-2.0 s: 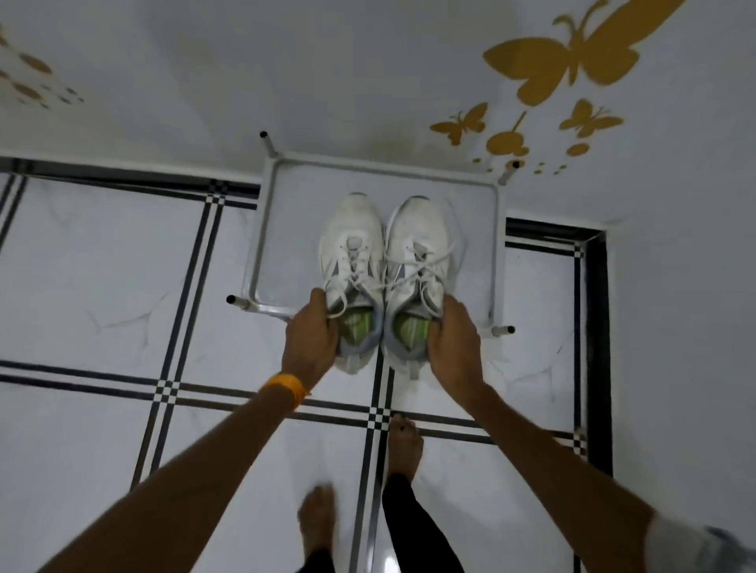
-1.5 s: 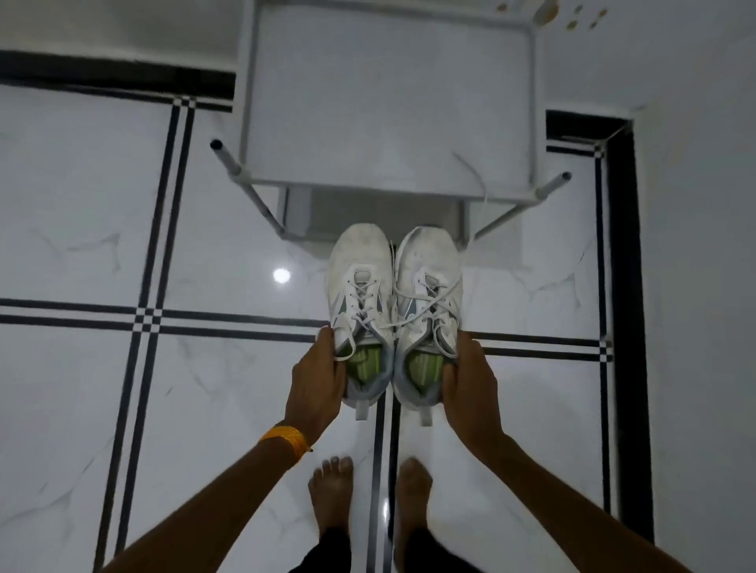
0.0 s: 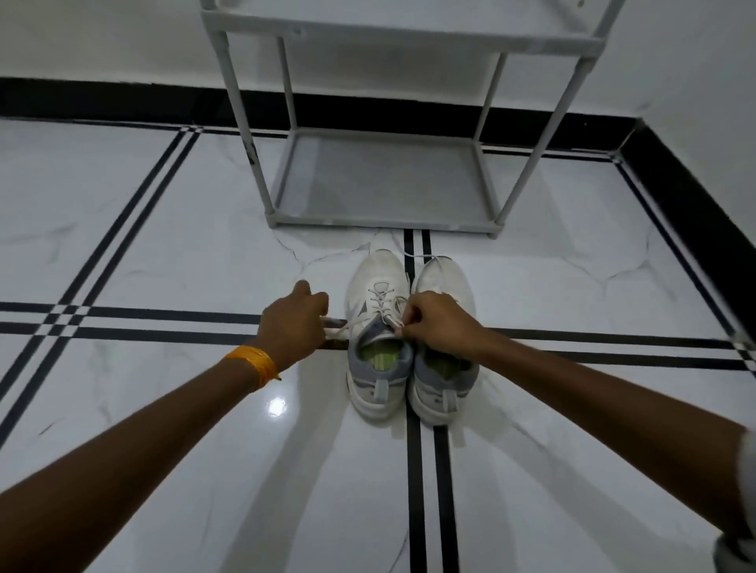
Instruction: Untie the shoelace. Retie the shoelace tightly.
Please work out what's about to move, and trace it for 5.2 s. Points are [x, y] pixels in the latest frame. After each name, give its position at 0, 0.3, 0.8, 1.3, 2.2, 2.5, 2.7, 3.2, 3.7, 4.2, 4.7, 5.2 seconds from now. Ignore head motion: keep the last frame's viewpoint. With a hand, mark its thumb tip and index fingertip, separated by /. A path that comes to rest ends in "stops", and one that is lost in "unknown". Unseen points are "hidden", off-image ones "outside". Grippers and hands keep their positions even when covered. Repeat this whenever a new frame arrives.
left hand: [324, 320]/[321, 309] [366, 310]/[365, 312] [384, 324]/[368, 303] [380, 326]/[365, 311] [424, 226]/[399, 251] [404, 218]/[401, 244] [419, 258]/[410, 240] [404, 223]/[386, 191] [402, 214]/[399, 238] [286, 294]/[291, 289] [369, 314]/[371, 313] [361, 323]/[357, 324]
right hand: [395, 334]/[408, 331] [412, 312]/[411, 323] [387, 327]/[410, 326] [387, 332]/[412, 328] [416, 249]/[410, 219] [411, 231]/[414, 246] [423, 180]/[418, 196] [437, 160]/[429, 158] [395, 221]/[401, 226] [501, 275]/[512, 283] [396, 330]/[401, 327] [424, 319]/[428, 323]

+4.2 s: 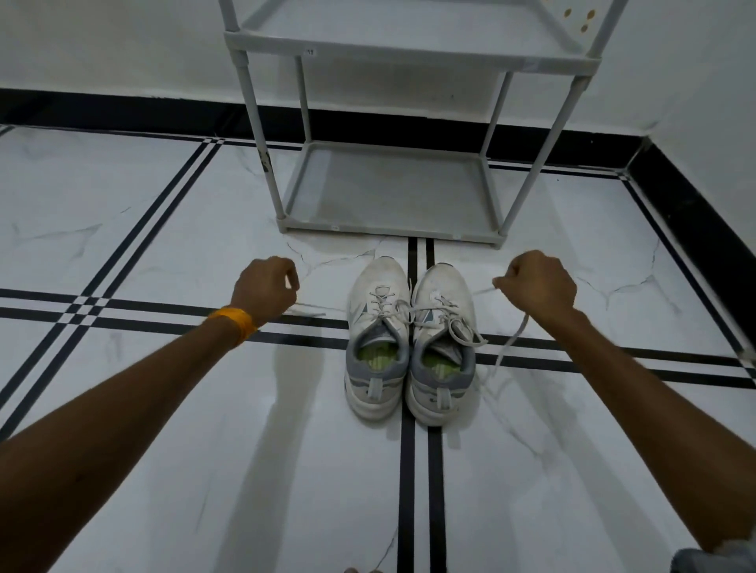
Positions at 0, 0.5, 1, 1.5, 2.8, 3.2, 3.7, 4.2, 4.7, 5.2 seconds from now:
left hand: [289, 293]/[294, 289] [367, 314]/[369, 314] [360, 323]/[356, 324] [353, 329]/[351, 328] [390, 297]/[366, 286] [390, 297]/[384, 298] [389, 299]/[378, 296] [384, 292]/[383, 294] [383, 299]/[387, 316] [351, 313]/[348, 314]
right hand: [497, 281]/[508, 289] [392, 331]/[397, 328] [420, 322]/[425, 326] [391, 294]/[381, 293] [389, 299]/[394, 293] [393, 304]/[397, 292] [389, 301]/[381, 299] [396, 299]/[394, 311] [383, 308]/[389, 296] [433, 322]/[438, 327]

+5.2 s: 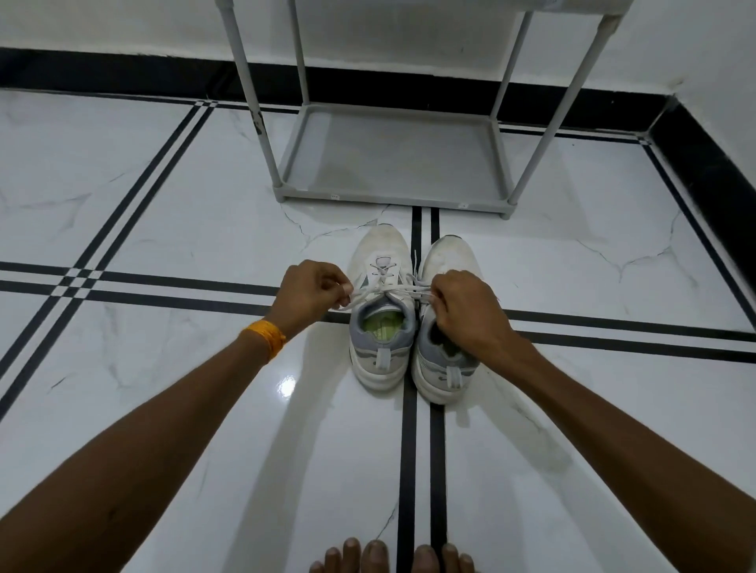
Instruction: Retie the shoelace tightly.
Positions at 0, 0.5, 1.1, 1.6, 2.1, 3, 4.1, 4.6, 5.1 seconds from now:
white sneaker with green insole: [383, 306] [380, 307] [382, 307] [385, 309] [384, 311] [385, 311] [355, 301] stops
left hand: [351, 285]/[348, 286] [335, 274]/[341, 277] [325, 286]/[330, 289] [327, 280]/[324, 280] [346, 292]/[339, 292] [354, 308]/[356, 294] [421, 298]/[434, 286] [434, 308]/[433, 302] [441, 300]/[425, 308]
right hand: [436, 295]/[442, 300] [429, 278]/[437, 293] [444, 287]/[452, 292] [453, 290]/[453, 273] [442, 278]/[454, 261] [434, 305]/[424, 310] [469, 317]/[467, 302] [486, 322]/[487, 328] [527, 327]/[519, 335]

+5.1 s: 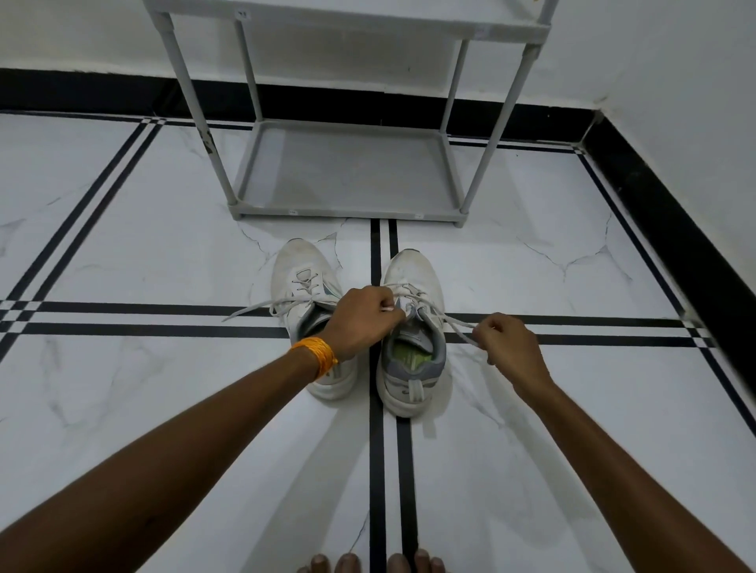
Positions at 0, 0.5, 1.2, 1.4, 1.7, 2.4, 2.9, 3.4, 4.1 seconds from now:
left hand: [400, 310]/[386, 318] [399, 309]/[401, 307] [399, 316]/[381, 321] [399, 317]/[382, 322] [404, 309]/[380, 314] [424, 271]/[411, 262] [432, 222]/[412, 254] [439, 277]/[429, 265] [418, 260]/[409, 267]
right hand: [482, 330]/[475, 338] [444, 311]/[434, 316] [418, 316]/[452, 327] [416, 317]/[452, 327] [435, 313]/[459, 314] [426, 226]/[409, 223] [421, 245]/[425, 252] [440, 175]/[435, 186] [425, 253]/[420, 257]

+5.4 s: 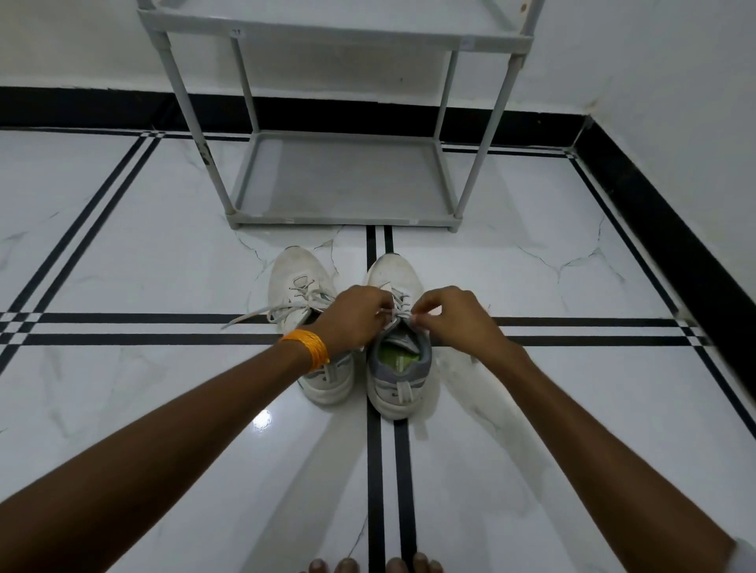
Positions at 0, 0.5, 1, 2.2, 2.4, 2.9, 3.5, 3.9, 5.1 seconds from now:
left hand: [387, 314]/[390, 311] [375, 310]/[364, 317] [371, 312]/[362, 320] [397, 289]/[399, 287] [395, 294]/[398, 285] [400, 302]/[399, 295] [406, 296]/[399, 298] [403, 297]/[391, 300] [395, 292]/[398, 306]
right hand: [412, 319]/[413, 314] [444, 323]/[441, 326] [419, 317]/[420, 327] [393, 303]/[394, 292] [392, 305]/[391, 293] [394, 316]/[393, 296] [399, 307]/[397, 290] [407, 303]/[399, 294] [399, 299]/[401, 289]

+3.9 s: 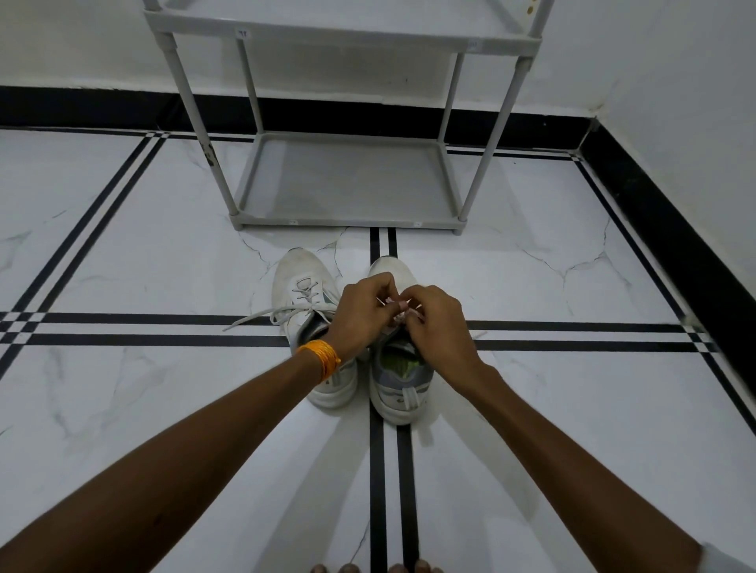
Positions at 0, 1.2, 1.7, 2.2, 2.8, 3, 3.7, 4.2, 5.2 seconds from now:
left hand: [407, 300]/[394, 303] [399, 295]/[402, 309] [359, 290]/[356, 302] [372, 296]/[369, 293] [361, 301]/[361, 297] [362, 291]/[362, 293] [335, 284]/[336, 282] [348, 284]/[342, 264] [381, 317]/[379, 313]
right hand: [410, 306]/[402, 297] [403, 302]/[405, 292] [450, 320]/[455, 328] [443, 311]/[444, 322] [443, 313]/[450, 323] [442, 314]/[450, 325] [453, 330]/[456, 326] [446, 325]/[449, 323] [417, 314]/[420, 321]

